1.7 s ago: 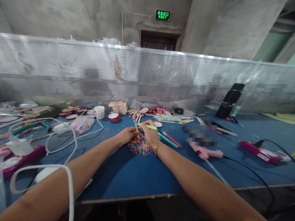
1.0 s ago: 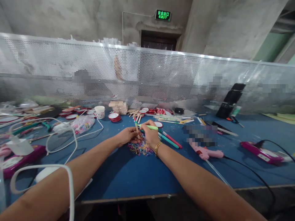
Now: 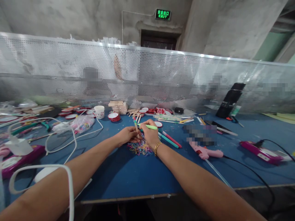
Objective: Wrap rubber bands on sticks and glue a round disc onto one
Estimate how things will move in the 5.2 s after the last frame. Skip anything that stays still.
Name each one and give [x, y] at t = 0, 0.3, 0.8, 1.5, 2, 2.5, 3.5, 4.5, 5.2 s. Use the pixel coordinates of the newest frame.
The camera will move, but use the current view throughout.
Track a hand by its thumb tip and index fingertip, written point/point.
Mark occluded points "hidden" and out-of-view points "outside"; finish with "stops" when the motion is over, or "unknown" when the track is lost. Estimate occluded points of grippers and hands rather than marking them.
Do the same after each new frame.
wooden craft stick with colored stripes: [137, 128] [136, 127] [136, 127] [134, 124] [134, 122] [136, 126] stops
left hand: [143, 131]/[141, 134] [143, 131]/[140, 134] [144, 131]/[141, 134] [140, 125]/[140, 129] [139, 122]/[139, 125] [142, 130]/[141, 133] stops
right hand: [143, 125]/[143, 127] [142, 125]/[142, 128] [142, 125]/[143, 127] [144, 120]/[143, 120] [141, 121]/[139, 124] [146, 120]/[146, 121] [144, 123]/[143, 126] stops

